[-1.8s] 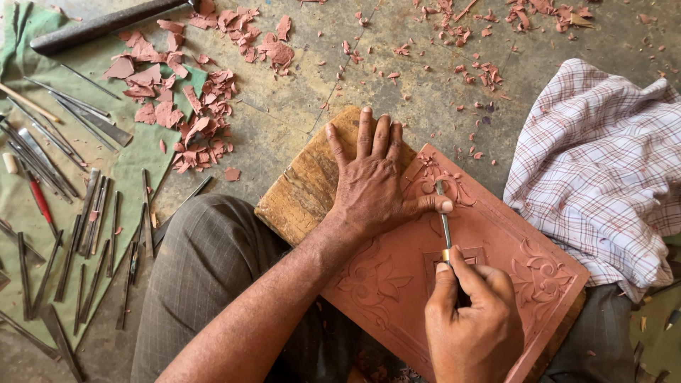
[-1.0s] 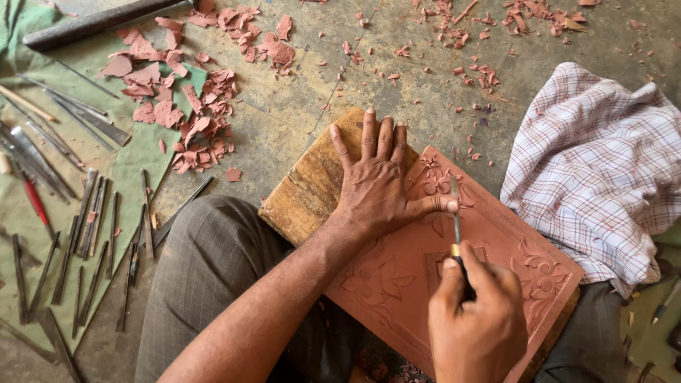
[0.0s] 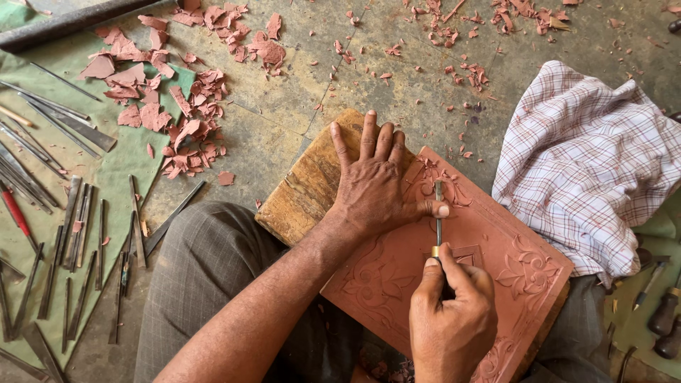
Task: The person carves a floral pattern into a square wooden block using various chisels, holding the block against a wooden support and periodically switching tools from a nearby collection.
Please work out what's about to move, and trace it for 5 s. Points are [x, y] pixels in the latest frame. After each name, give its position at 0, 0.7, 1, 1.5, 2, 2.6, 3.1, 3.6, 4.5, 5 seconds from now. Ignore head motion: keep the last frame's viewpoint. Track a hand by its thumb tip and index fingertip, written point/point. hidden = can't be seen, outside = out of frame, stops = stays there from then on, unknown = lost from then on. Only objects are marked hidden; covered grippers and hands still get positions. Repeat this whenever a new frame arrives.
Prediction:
right hand: [431, 261]/[444, 247] [429, 268]/[441, 251] [431, 263]/[443, 247] [434, 256]/[445, 243] [434, 265]/[445, 252] [439, 254]/[449, 242] [435, 263]/[443, 251] [443, 252]/[449, 239] [436, 260]/[447, 248] [441, 250]/[449, 239]

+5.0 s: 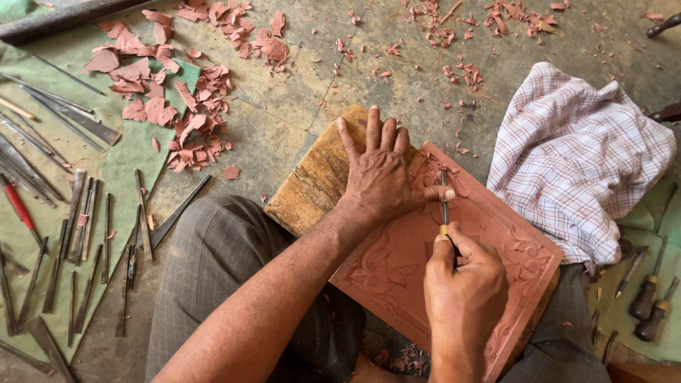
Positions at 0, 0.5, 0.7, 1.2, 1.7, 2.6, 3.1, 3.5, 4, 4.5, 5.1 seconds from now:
chisel with black handle and brass ferrule: [445, 230] [445, 233] [446, 229] [443, 230] [462, 271] [406, 241] [411, 235] [412, 240] [412, 236] [414, 231] [411, 238]
left hand: [455, 203]/[397, 129] [452, 205]/[395, 130] [454, 202]/[393, 129] [449, 204]/[391, 130] [422, 151]/[390, 142] [409, 199]/[332, 120] [404, 196]/[331, 121] [402, 198]/[331, 119] [402, 195]/[329, 120] stops
right hand: [443, 238]/[449, 228] [443, 241]/[451, 231] [443, 238]/[451, 228] [440, 239]/[447, 229] [461, 282]/[475, 266] [401, 254]/[414, 237] [405, 247]/[417, 229] [407, 251]/[419, 232] [408, 247]/[417, 230] [413, 242]/[420, 224] [411, 251]/[417, 233]

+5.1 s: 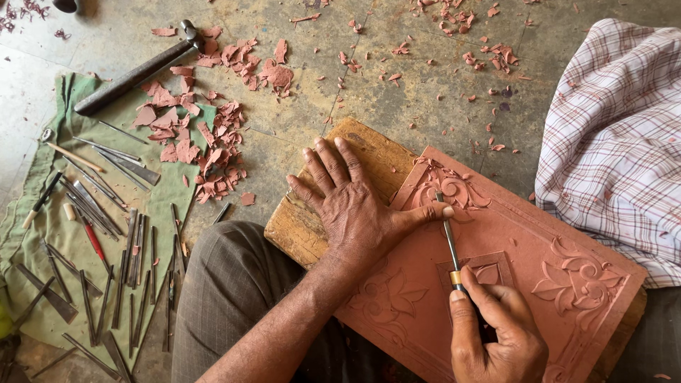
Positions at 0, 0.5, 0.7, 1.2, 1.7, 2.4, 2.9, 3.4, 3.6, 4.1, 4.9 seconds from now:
chisel with black handle and brass ferrule: [456, 277] [465, 273] [469, 270] [476, 268] [481, 270] [480, 268] [493, 261] [493, 241] [498, 253] stops
left hand: [440, 215]/[338, 144] [442, 213]/[337, 142] [442, 211]/[337, 140] [443, 214]/[336, 147] [445, 214]/[335, 145] [442, 213]/[332, 146] [444, 209]/[333, 146] [438, 198]/[333, 143] [438, 205]/[331, 143] stops
right hand: [457, 295]/[465, 271] [469, 290]/[472, 264] [476, 288]/[478, 261] [483, 290]/[483, 260] [489, 287]/[487, 261] [487, 288]/[485, 259] [507, 279]/[503, 248] [513, 261]/[499, 236] [515, 273]/[503, 245] stops

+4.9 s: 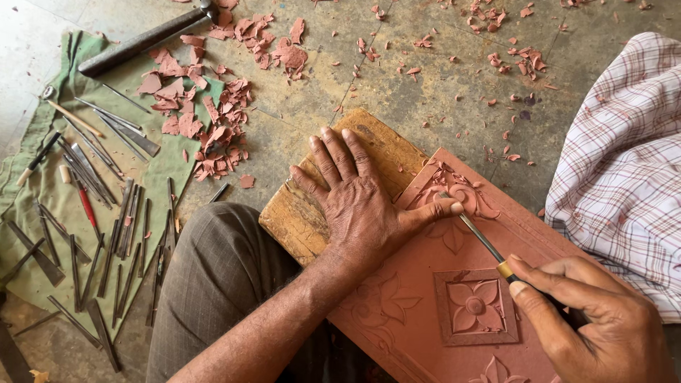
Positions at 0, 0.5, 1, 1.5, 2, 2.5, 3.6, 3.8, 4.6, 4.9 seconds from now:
chisel with black handle and brass ferrule: [504, 269] [503, 269] [496, 268] [495, 271] [493, 269] [485, 262] [495, 266] [538, 263] [536, 306] [530, 302]
left hand: [450, 212]/[343, 133] [451, 210]/[342, 134] [447, 211]/[343, 135] [449, 212]/[344, 134] [445, 210]/[346, 133] [444, 204]/[345, 132] [450, 210]/[343, 136] [452, 226]/[348, 131] [466, 207]/[348, 129] [464, 217]/[361, 137]
right hand: [520, 290]/[514, 258] [522, 295]/[514, 262] [510, 290]/[506, 260] [509, 292]/[503, 263] [501, 290]/[497, 261] [497, 285]/[495, 257] [510, 289]/[507, 256] [544, 297]/[549, 261] [544, 336]/[553, 309] [538, 326]/[543, 295]

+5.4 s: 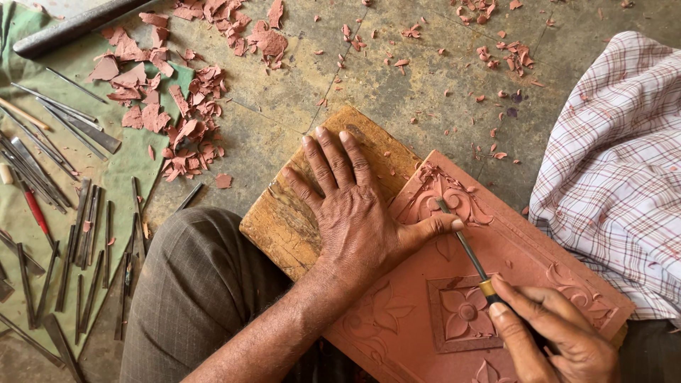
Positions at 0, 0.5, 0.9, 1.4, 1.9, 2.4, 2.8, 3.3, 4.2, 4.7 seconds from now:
chisel with black handle and brass ferrule: [487, 287] [500, 282] [504, 274] [569, 299] [525, 319] [632, 333] [620, 275] [638, 347] outside outside
left hand: [453, 229]/[340, 136] [453, 226]/[340, 134] [450, 223]/[339, 133] [437, 255]/[341, 146] [437, 245]/[346, 146] outside/[490, 366] [283, 211]/[242, 174] [330, 173]/[306, 141] [346, 147]/[334, 141] outside
right hand: [503, 312]/[505, 281] [519, 307]/[514, 274] [522, 297]/[514, 261] [584, 340]/[587, 301] [535, 356]/[547, 327] [600, 344]/[629, 334] [614, 285]/[606, 271] [623, 353]/[606, 358] outside outside

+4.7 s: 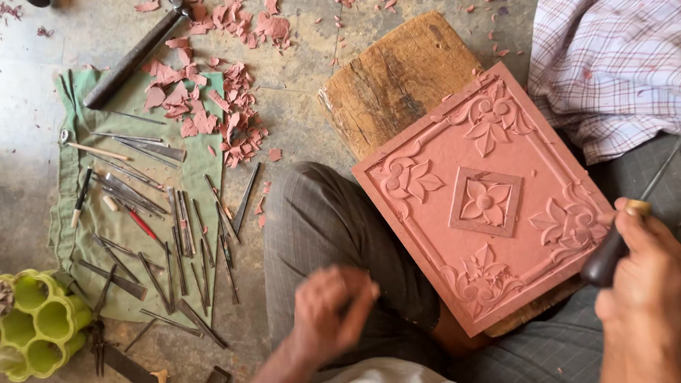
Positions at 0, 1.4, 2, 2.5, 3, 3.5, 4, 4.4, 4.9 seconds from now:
chisel with black handle and brass ferrule: [637, 209] [612, 286] [617, 269] [620, 257] [609, 258] [599, 260] [590, 273] [512, 197] [507, 191]
left hand: [375, 287]/[366, 289] [348, 264]/[335, 274] [342, 265]/[331, 281] [338, 266]/[325, 281] [340, 268]/[328, 281] [315, 293]/[303, 304] [387, 224]/[356, 204] [528, 136]/[426, 59] [516, 138]/[425, 65]
right hand: [631, 220]/[623, 214] [603, 250]/[595, 242] [602, 250]/[605, 238] [601, 249]/[610, 234] [582, 241]/[596, 224] [607, 248]/[630, 231] [599, 268]/[619, 237] [511, 207]/[514, 178] [510, 200]/[504, 174]

